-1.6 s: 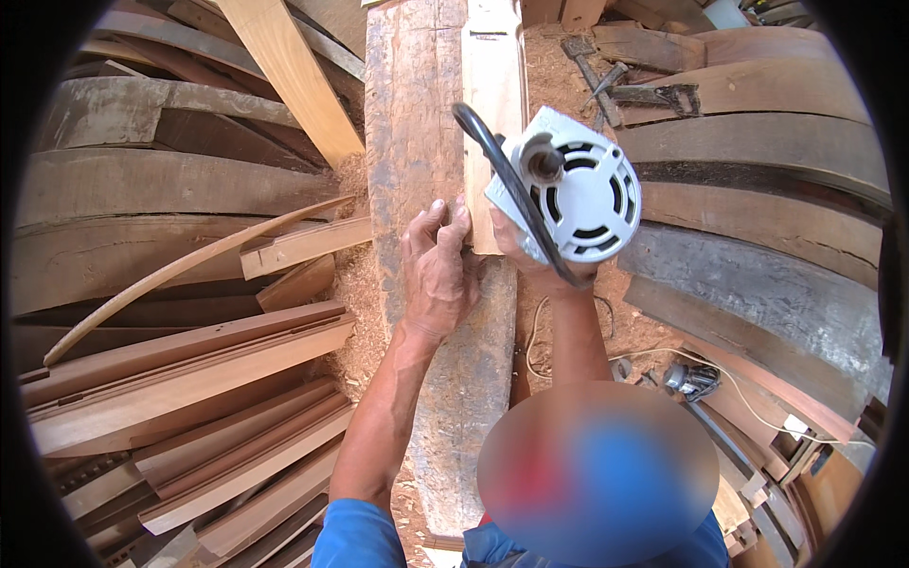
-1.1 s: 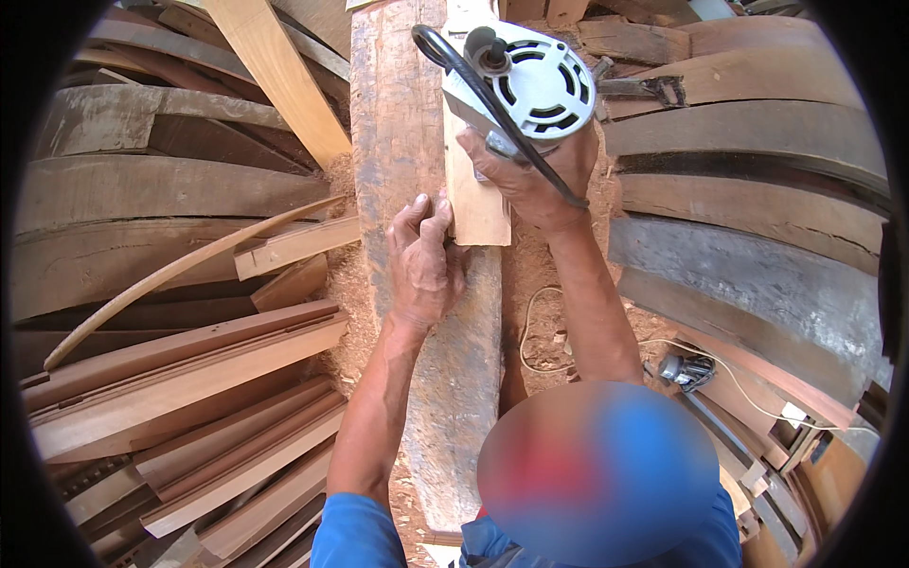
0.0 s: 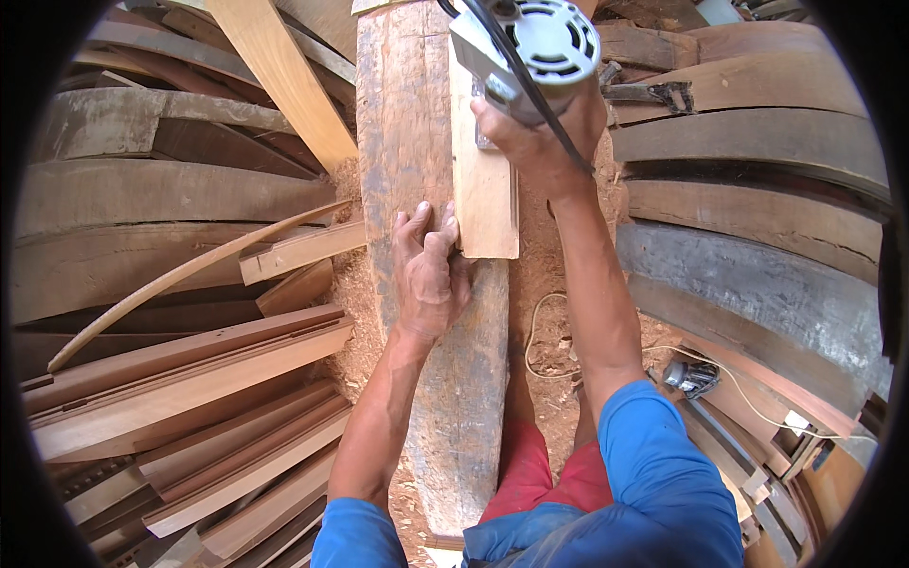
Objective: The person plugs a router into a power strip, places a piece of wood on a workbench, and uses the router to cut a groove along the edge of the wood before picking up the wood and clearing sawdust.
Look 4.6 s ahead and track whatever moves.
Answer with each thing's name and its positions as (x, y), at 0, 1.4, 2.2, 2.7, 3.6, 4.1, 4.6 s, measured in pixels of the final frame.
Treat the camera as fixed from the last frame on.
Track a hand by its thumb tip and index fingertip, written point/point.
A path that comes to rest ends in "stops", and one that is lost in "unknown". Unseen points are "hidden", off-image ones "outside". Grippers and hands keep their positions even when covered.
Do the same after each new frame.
silver trim router with black cord: (525, 60) (546, 279) (522, 222) (536, 196) (531, 169) (520, 12) outside
short pale wood piece with slot: (480, 142) (482, 118) (476, 109) (476, 102) (475, 92) (482, 126) (477, 114)
left hand: (461, 255)/(456, 225) (453, 258)/(453, 218) (451, 258)/(456, 226) (448, 255)/(455, 222) stops
right hand: (470, 106)/(532, 45) (484, 312)/(532, 226) (480, 258)/(529, 175) (470, 234)/(529, 147) (471, 226)/(535, 141) (469, 56)/(525, 0) outside

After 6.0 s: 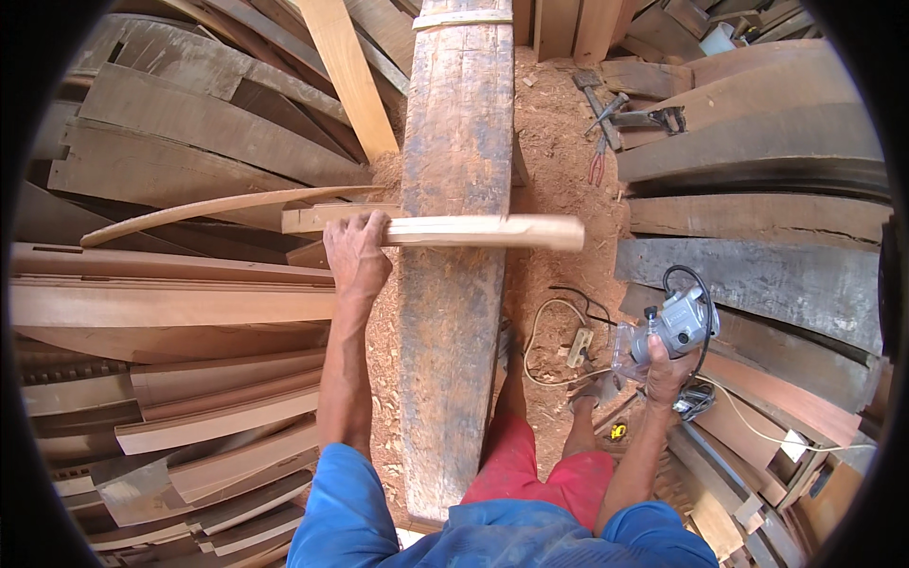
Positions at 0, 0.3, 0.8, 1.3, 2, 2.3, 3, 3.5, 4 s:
silver trim router with black cord: (668, 328) (680, 335) (694, 342) (699, 347) (695, 351) (689, 351) stops
short pale wood piece with slot: (454, 230) (454, 245) (475, 265) (481, 266) (475, 263) (475, 263) (475, 262) (463, 265) (480, 284)
left hand: (372, 241)/(383, 222) (377, 230)/(389, 213) (431, 292)/(424, 243) (459, 258)/(450, 237) (459, 258)/(449, 237) (461, 259)/(450, 237) (460, 256)/(448, 236) (436, 304)/(422, 249) (463, 352)/(457, 334)
right hand: (655, 338)/(680, 313) (668, 342)/(694, 315) (704, 347)/(695, 320) (713, 351)/(701, 323) (718, 357)/(705, 326) (714, 355)/(697, 326) (715, 357)/(699, 327) stops

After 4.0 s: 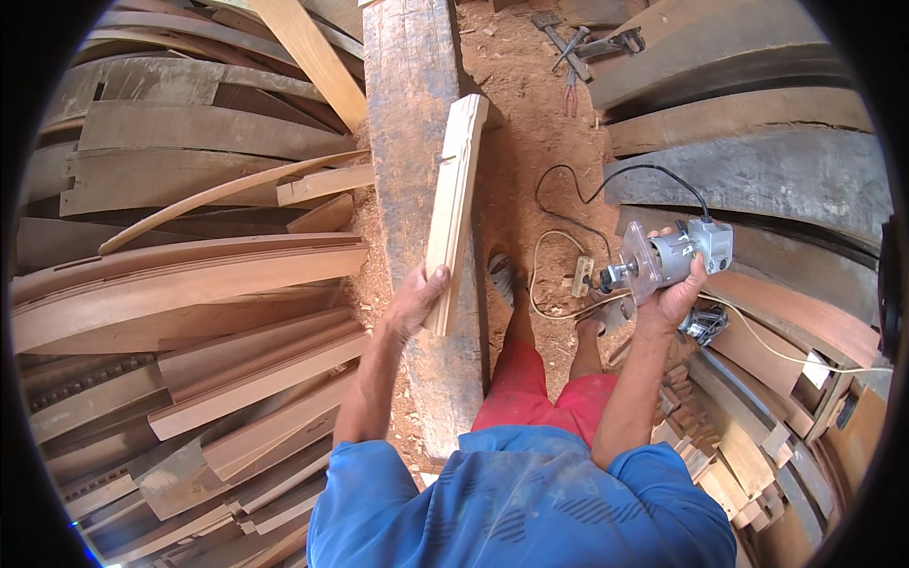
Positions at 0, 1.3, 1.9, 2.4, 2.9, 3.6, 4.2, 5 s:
silver trim router with black cord: (673, 256) (664, 257) (657, 242) (656, 222) (653, 223) (623, 168) (587, 116) (497, 74)
short pale wood piece with slot: (453, 210) (441, 188) (445, 127) (433, 125) (425, 133) (440, 114) (443, 53) (446, 55)
left hand: (442, 271)/(443, 263) (452, 265)/(412, 234) (458, 193)/(411, 167) (435, 166)/(446, 166) (407, 165)/(445, 154) (462, 184)/(424, 141) (450, 71)/(427, 46) (452, 66)/(425, 54)
right hand: (699, 257)/(681, 231) (693, 255)/(675, 227) (682, 242)/(659, 220) (676, 220)/(656, 196) (675, 222)/(656, 199) unknown

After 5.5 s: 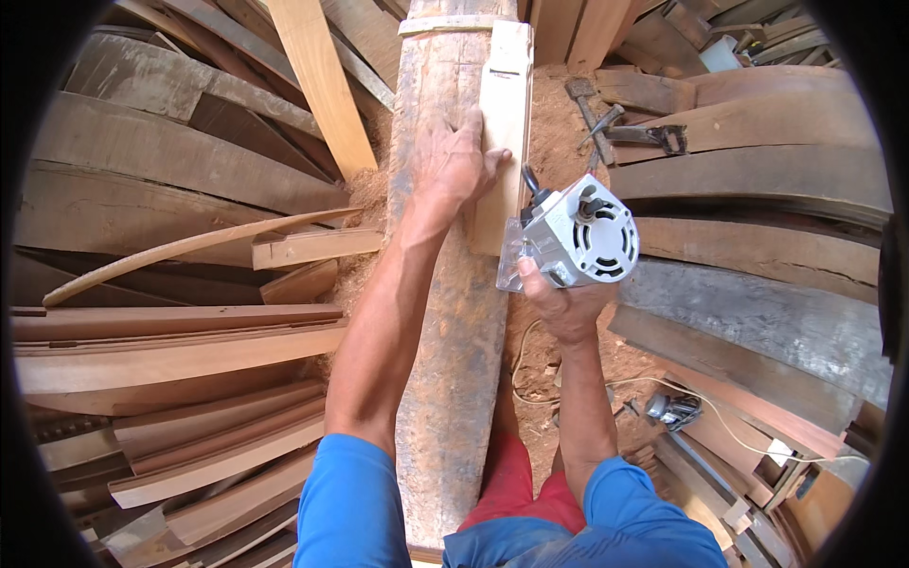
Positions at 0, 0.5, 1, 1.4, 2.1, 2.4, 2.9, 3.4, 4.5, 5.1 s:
silver trim router with black cord: (575, 239) (585, 247) (636, 220) (686, 207) (636, 250) (678, 228) (746, 191) (588, 215) (572, 209) (560, 291)
left hand: (496, 149)/(473, 109) (543, 119)/(544, 141) (676, 408)/(670, 396) (681, 361)/(689, 337) (645, 142)/(629, 173) (759, 291)/(758, 272) (687, 382)/(706, 355) (598, 388)/(612, 369) (465, 234)/(470, 220) (466, 234)/(467, 224)
right hand: (525, 264)/(561, 214) (539, 277)/(568, 228) (593, 243)/(629, 198) (640, 236)/(682, 187) (600, 282)/(618, 233) (630, 247)/(643, 211) (698, 197)/(730, 167) (540, 242)/(567, 198) (513, 232)/(531, 188) (506, 289)/(527, 248)

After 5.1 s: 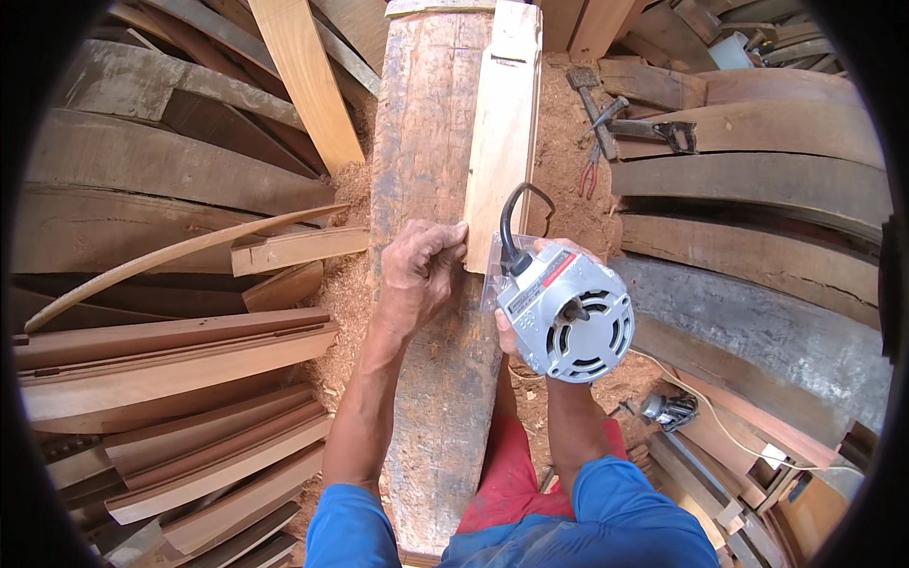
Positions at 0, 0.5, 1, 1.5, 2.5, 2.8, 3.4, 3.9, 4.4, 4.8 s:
silver trim router with black cord: (564, 310) (578, 147) (663, 133) (678, 262) (719, 343) (775, 402) (753, 442) (756, 494) (686, 539) outside
left hand: (459, 245)/(461, 234) (454, 249)/(458, 237) (451, 247)/(454, 227) (621, 405)/(606, 400) (773, 405)/(772, 391) (696, 462)/(690, 427) (736, 458)/(737, 406) (762, 518)/(781, 465) outside/(719, 534) outside
right hand: (504, 306)/(528, 261) (508, 180)/(551, 131) (619, 161)/(640, 118) (689, 264)/(680, 241) (695, 369)/(707, 332) (774, 413)/(779, 375) (758, 473)/(772, 427) (716, 524)/(755, 475) (646, 565)/(659, 513) outside/(622, 567)

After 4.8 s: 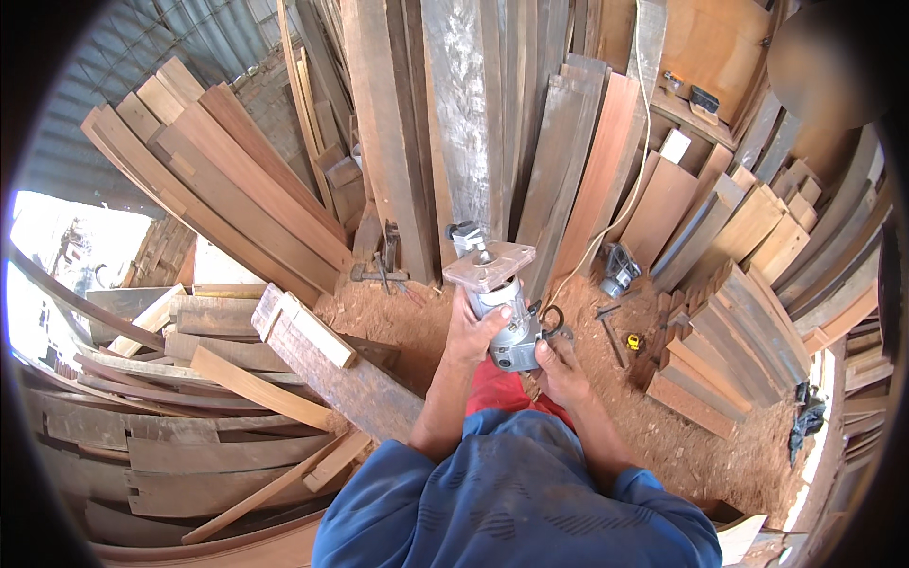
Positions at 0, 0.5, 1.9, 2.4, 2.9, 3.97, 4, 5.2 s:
silver trim router with black cord: (500, 305) (497, 324) (544, 346) (549, 349) (534, 353) (533, 352) (534, 352) (545, 371)
left hand: (509, 308)/(499, 265) (513, 334)/(494, 285) (563, 360)/(547, 308) (565, 360)/(546, 315) (549, 362)/(529, 322) (551, 361)/(538, 319) (551, 362)/(538, 319) (565, 384)/(550, 337)
right hand: (542, 343)/(517, 337) (538, 358)/(514, 349) (557, 396)/(541, 360) (560, 396)/(541, 369) (550, 398)/(530, 373) (551, 399)/(531, 371) (551, 399)/(531, 370) (570, 330)/(576, 327)

